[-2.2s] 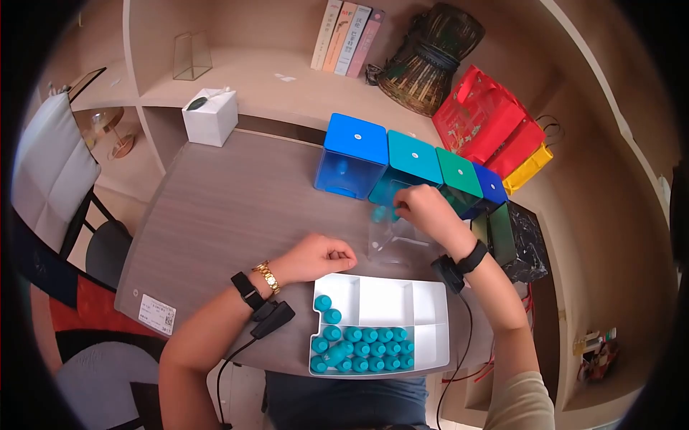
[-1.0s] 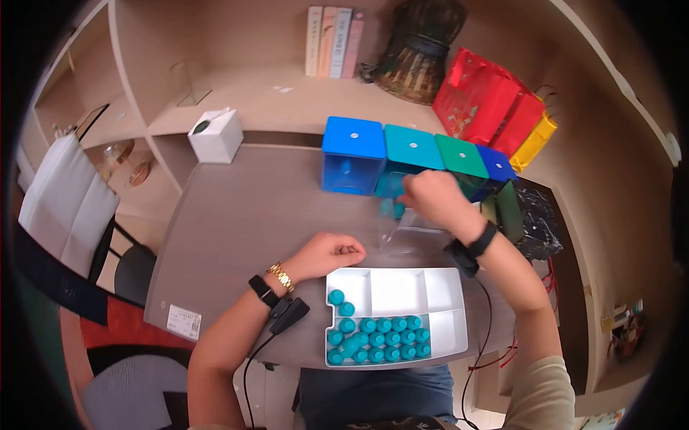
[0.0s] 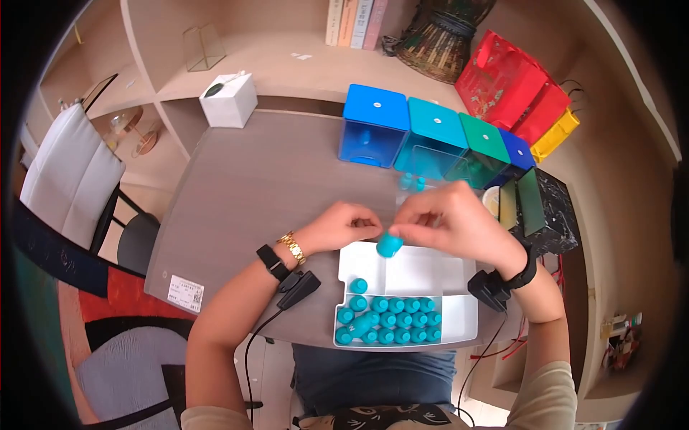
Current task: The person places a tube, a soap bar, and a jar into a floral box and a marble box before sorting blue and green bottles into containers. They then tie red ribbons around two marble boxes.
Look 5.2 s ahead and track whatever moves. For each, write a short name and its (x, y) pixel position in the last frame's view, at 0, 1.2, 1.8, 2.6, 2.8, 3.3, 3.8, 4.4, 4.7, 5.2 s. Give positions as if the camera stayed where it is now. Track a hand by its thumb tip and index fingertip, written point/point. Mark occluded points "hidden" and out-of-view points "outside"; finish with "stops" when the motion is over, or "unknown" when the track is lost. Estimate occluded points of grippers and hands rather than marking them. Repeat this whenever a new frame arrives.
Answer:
small teal bottle: (390, 244) (430, 191) (431, 187) stops
small teal bottle: (358, 286) (358, 286) (358, 286) (358, 286) (358, 286) (358, 286) (364, 278) (449, 176) (447, 180) (443, 185)
right hand: (402, 232)/(405, 225) (438, 186)/(438, 184) (442, 180)/(442, 176) (451, 172)/(447, 167) (444, 201)/(440, 195) (410, 259)/(398, 249) (385, 274)/(374, 270) (462, 178)/(462, 173) (450, 182)/(448, 183) (447, 184)/(445, 185)

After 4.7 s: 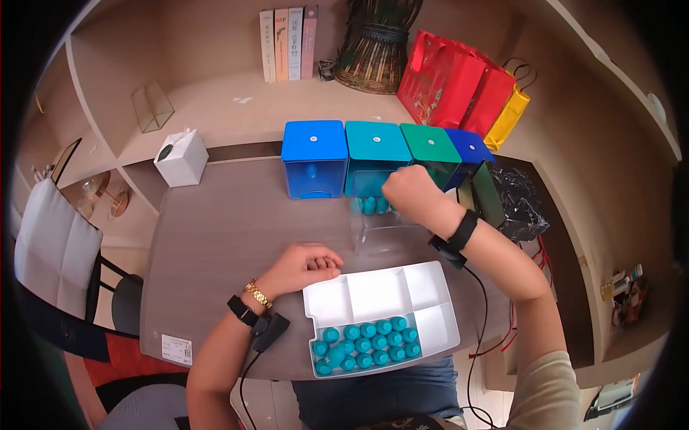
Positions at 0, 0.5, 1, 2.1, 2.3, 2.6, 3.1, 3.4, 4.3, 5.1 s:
small teal bottle: (336, 356) (336, 356) (336, 356) (332, 358) (338, 349) (375, 207) (363, 216) (360, 217) (368, 214) (368, 214)
small teal bottle: (331, 335) (331, 335) (331, 335) (331, 335) (331, 335) (331, 335) (331, 335) (331, 335) (329, 335) (383, 201)
right hand: (401, 198)/(399, 199) (399, 199)/(396, 201) (402, 197)/(401, 198) (345, 356)/(345, 343) (348, 348)/(344, 337) (391, 208)/(383, 199) (372, 215)/(365, 208) (367, 218)/(364, 209) (354, 327)/(347, 319) (397, 203)/(389, 195)

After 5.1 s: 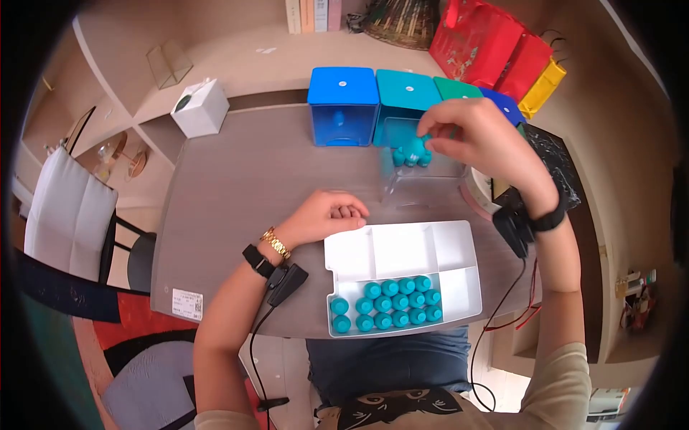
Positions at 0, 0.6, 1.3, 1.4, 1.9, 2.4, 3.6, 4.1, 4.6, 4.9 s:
small teal bottle: (417, 148) (400, 169) (402, 167) (402, 167) (402, 167) (402, 167) hidden hidden hidden hidden
small teal bottle: (339, 306) (339, 306) (336, 308) (335, 305) (427, 152) (413, 168) (415, 167) (415, 167) (415, 167) hidden
small teal bottle: (341, 325) (341, 325) (341, 325) (341, 325) (341, 325) (341, 325) (362, 296) (435, 162) (426, 170) (427, 168)
right hand: (432, 151)/(424, 141) (410, 162)/(402, 156) (359, 314)/(352, 308) (355, 311)/(349, 307) (442, 149)/(433, 142) (419, 156)/(416, 158) (373, 289)/(381, 275) (448, 154)/(445, 150) (432, 153)/(429, 155) (426, 156)/(426, 152)

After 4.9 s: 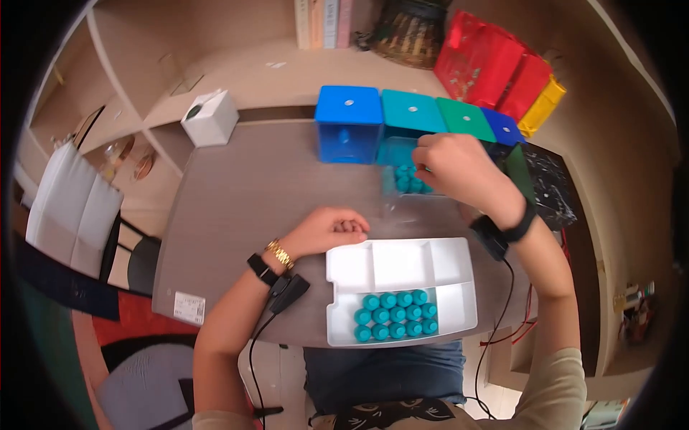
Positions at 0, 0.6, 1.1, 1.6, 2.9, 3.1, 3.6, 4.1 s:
small teal bottle: (363, 316) (372, 298) (382, 277) (407, 183) hidden hidden hidden hidden
small teal bottle: (370, 302) (370, 302) (370, 302) (370, 302) (370, 303) (369, 304) (390, 227) (405, 192)
right hand: (426, 175)/(426, 171) (376, 318)/(371, 313) (402, 269)/(390, 266) (415, 181)/(416, 173) (387, 303)/(384, 297) (385, 301)/(384, 296) (410, 224)/(403, 213) (420, 187)/(407, 183)

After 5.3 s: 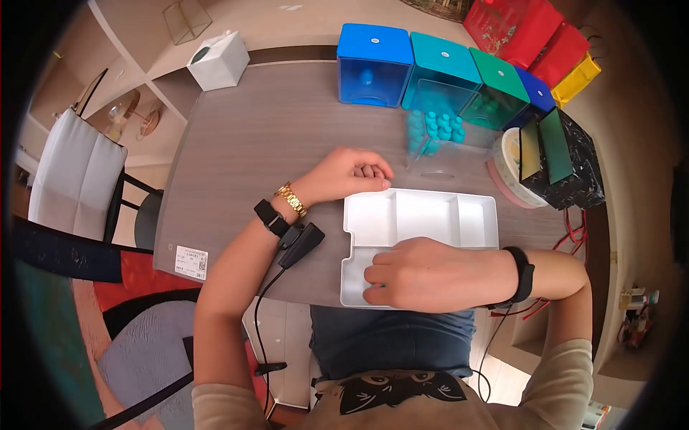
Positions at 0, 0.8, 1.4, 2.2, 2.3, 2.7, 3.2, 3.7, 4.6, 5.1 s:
small teal bottle: hidden (463, 112) (446, 148) stops
small teal bottle: (400, 276) (400, 276) (400, 276) (427, 220) (431, 211) (447, 171) (460, 143) (457, 147) stops
small teal bottle: (398, 294) (398, 294) (398, 294) (398, 294) (398, 294) (398, 294) (398, 294) (398, 294) (396, 281) (446, 125)
right hand: (397, 295)/(391, 290) (481, 118)/(470, 105) (460, 138)/(453, 137) (420, 281)/(415, 273) (414, 280)/(412, 273) (475, 174)/(468, 160) (475, 136)/(468, 136) (470, 134)/(463, 132) (416, 279)/(410, 269) (462, 122)/(453, 110)

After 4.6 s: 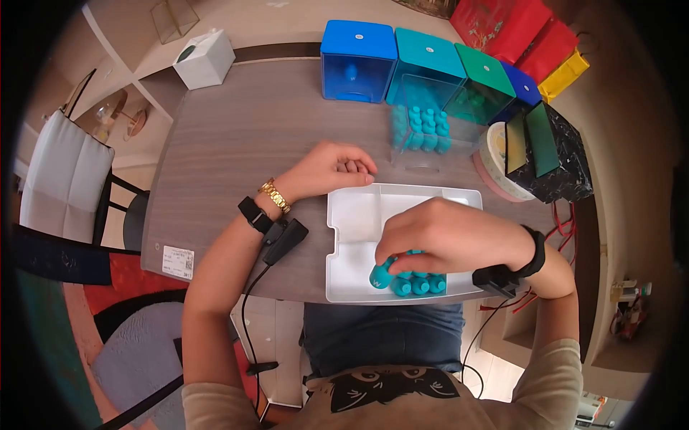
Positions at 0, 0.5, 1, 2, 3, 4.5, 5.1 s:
small teal bottle: (381, 275) (429, 119) (406, 154) stops
small teal bottle: (393, 253) (393, 253) (393, 253) hidden (449, 152) stops
small teal bottle: (402, 269) (402, 269) (402, 269) (402, 269) (402, 269) (403, 244) (448, 100)
left hand: (369, 181)/(372, 174) (369, 181)/(373, 174) (369, 182)/(373, 175) (370, 181)/(373, 174) (370, 182)/(372, 176) (369, 180)/(373, 173) (368, 179)/(378, 160)
right hand: (401, 273)/(394, 263) (446, 115)/(437, 104) (416, 147)/(409, 141) (414, 260)/(408, 253) (459, 140)/(454, 140) (431, 240)/(429, 228) (457, 98)/(458, 89)

